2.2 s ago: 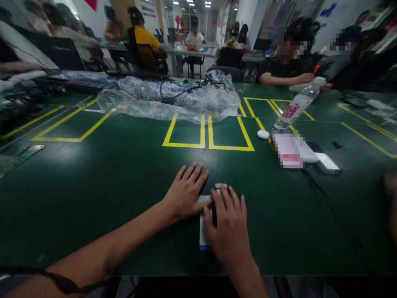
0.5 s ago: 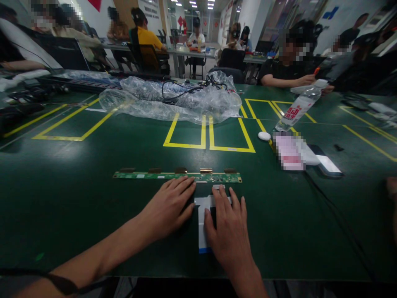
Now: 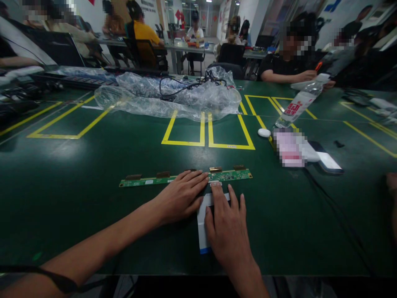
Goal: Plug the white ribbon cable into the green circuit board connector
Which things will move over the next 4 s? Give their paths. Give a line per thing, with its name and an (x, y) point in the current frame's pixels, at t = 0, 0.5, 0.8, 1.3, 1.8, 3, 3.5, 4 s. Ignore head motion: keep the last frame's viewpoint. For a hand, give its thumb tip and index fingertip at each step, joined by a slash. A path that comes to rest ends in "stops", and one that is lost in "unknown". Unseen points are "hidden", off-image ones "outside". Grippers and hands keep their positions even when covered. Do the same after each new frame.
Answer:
white ribbon cable: (203, 213) (202, 213) (201, 213) (199, 214) (202, 203) hidden hidden (109, 201)
long green circuit board: (186, 177) (186, 178) (187, 178) (184, 178) (183, 180) hidden outside outside

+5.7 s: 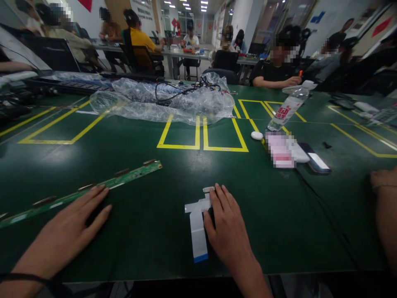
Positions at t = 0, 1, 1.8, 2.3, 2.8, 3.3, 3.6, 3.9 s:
white ribbon cable: (198, 220) (192, 214) (192, 214) (192, 213) (190, 210) stops
long green circuit board: (84, 193) (175, 180) stops
left hand: (118, 208)/(119, 185) (201, 190)/(203, 186) (200, 189)/(204, 186) (199, 188)/(203, 186) (200, 186)/(202, 184) stops
right hand: (207, 210)/(210, 188) (205, 210)/(208, 188) (217, 187)/(211, 183) (214, 186)/(210, 184) stops

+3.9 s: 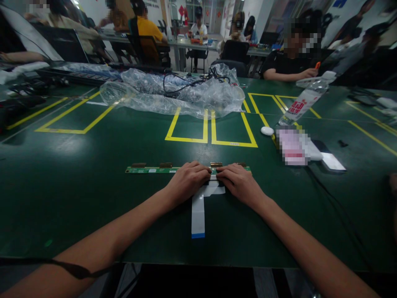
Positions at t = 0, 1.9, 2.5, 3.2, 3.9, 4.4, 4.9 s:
white ribbon cable: (199, 201) hidden (193, 201) (193, 201) (195, 209) (191, 203) (190, 201)
long green circuit board: (188, 170) (7, 161) (7, 161) (7, 161) (189, 163) stops
right hand: (221, 178)/(217, 178) (231, 174)/(225, 173) (224, 187)/(213, 177) (223, 191)/(212, 179) (224, 194)/(211, 185) (222, 191)/(210, 180) (217, 180)/(213, 176)

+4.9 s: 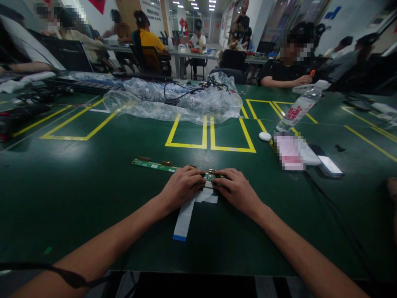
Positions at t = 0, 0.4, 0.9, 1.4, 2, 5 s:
long green circuit board: (187, 172) (187, 174) (187, 174) (188, 174) (189, 174) (6, 169)
right hand: (216, 186)/(212, 182) (216, 185)/(213, 182) (216, 185)/(213, 181) (216, 185)/(212, 182) (222, 195)/(209, 187) (230, 184)/(219, 179)

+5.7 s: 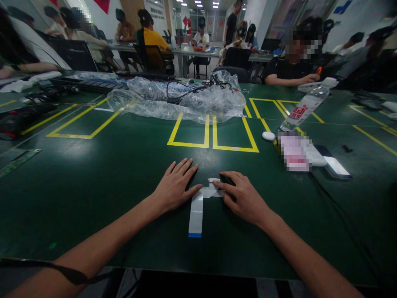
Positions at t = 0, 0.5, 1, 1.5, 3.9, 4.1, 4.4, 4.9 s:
long green circuit board: (12, 166) (12, 166) (81, 185) (189, 170) (20, 168) stops
right hand: (225, 192)/(213, 183) (224, 193)/(214, 183) (224, 193)/(214, 183) (223, 195)/(214, 184) (228, 185)/(220, 178) (228, 186)/(220, 178) (228, 186)/(219, 179) (223, 194)/(214, 181)

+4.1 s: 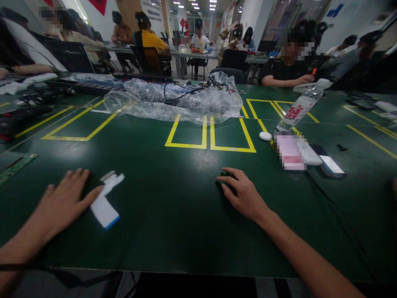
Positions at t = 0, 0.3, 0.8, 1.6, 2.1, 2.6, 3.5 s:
white ribbon cable: hidden (194, 211) (201, 208) (201, 208) (200, 208) (200, 209) (194, 205)
long green circuit board: (10, 171) (10, 171) (10, 171) (10, 171) (10, 171) (70, 192) (184, 172)
right hand: (225, 186)/(217, 178) (225, 186)/(216, 179) (221, 194)/(212, 181) (218, 194)/(212, 183) (218, 195)/(211, 182) (217, 196)/(210, 183) (213, 199)/(206, 182)

